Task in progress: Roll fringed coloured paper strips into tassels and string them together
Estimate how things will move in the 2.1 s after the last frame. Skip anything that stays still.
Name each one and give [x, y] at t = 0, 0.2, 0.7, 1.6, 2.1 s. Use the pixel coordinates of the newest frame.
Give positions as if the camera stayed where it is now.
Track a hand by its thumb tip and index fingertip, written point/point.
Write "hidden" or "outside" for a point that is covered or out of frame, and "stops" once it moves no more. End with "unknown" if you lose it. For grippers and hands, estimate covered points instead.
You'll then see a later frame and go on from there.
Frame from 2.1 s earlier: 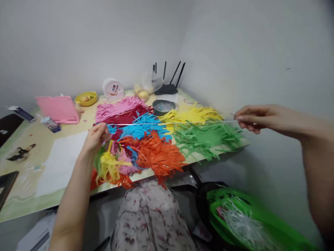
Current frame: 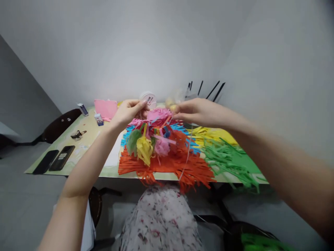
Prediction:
multicoloured paper tassel bunch: [152, 142] [156, 147] [158, 158] [137, 197] [158, 239]
white ribbon string: [162, 116] [169, 126] [163, 133] [209, 159] [238, 179]
left hand: [150, 99]/[148, 110] [163, 97]/[157, 111] [167, 122]/[156, 123] [151, 190]/[152, 185] [159, 238]/[160, 228]
right hand: [171, 118]/[176, 122] [156, 113]/[162, 115] [155, 119]/[158, 122] unknown

